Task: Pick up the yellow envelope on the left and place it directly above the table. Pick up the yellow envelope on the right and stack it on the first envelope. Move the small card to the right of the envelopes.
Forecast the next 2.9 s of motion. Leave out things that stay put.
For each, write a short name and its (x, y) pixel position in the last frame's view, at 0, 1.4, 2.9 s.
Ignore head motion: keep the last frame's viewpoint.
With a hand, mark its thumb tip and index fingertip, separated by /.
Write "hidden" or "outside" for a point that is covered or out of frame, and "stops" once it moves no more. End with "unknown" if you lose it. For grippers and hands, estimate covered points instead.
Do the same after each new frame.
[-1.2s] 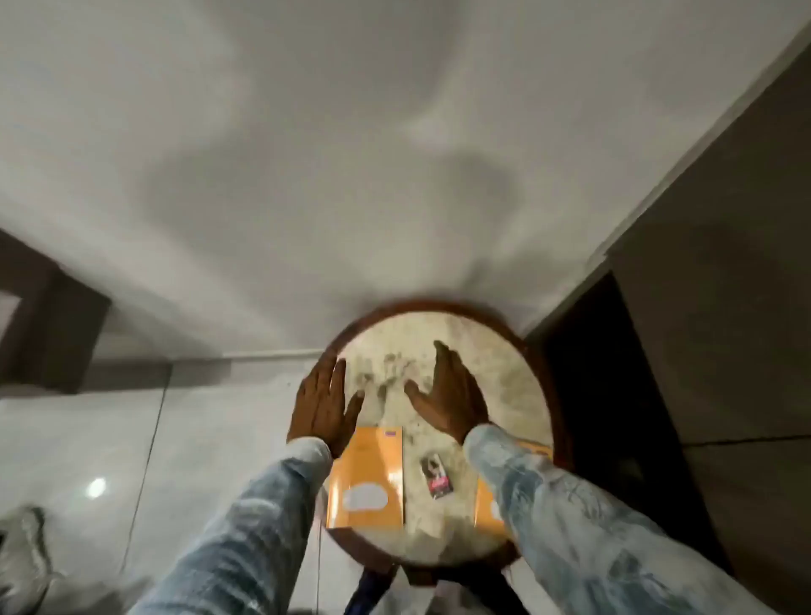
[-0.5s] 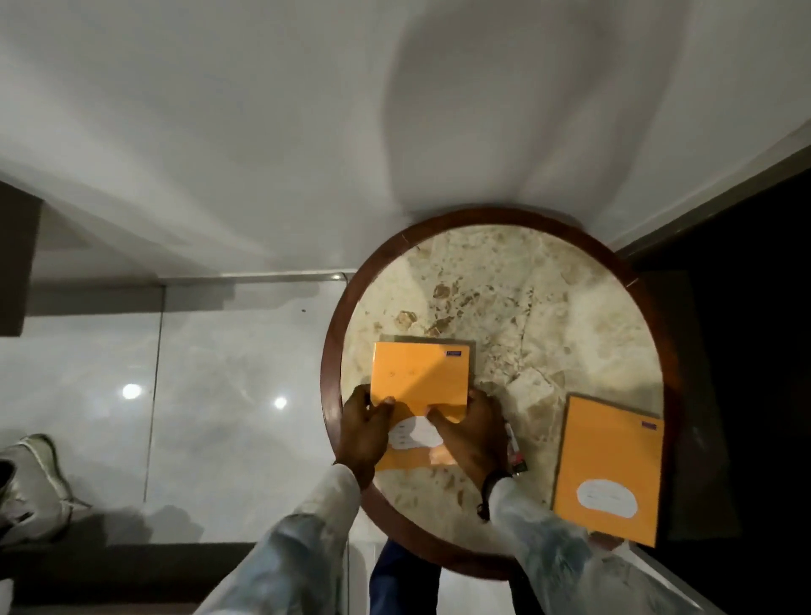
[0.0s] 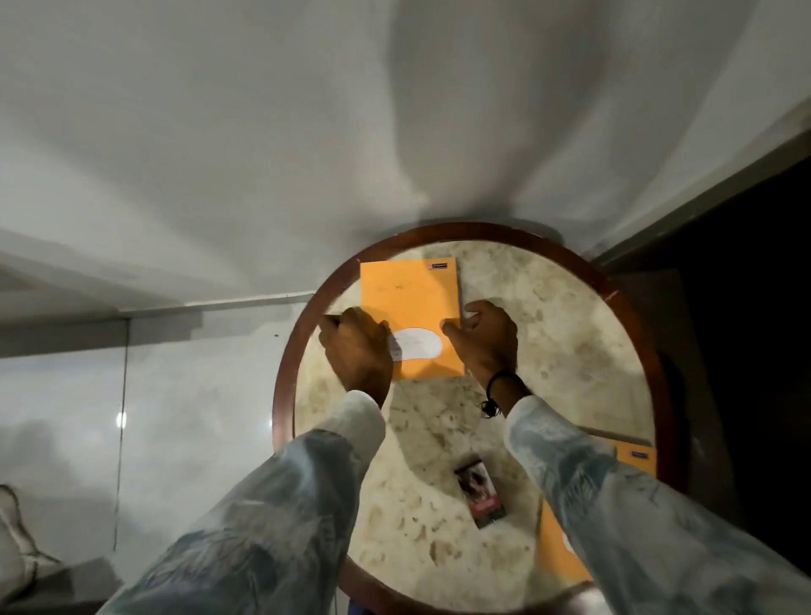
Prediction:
yellow envelope with white label: (596, 510) (409, 318) (402, 325)
left hand: (380, 321)/(367, 325) (368, 327)/(354, 323) (389, 328)/(352, 292)
right hand: (444, 324)/(460, 319) (437, 346)/(457, 343) (445, 335)/(466, 320)

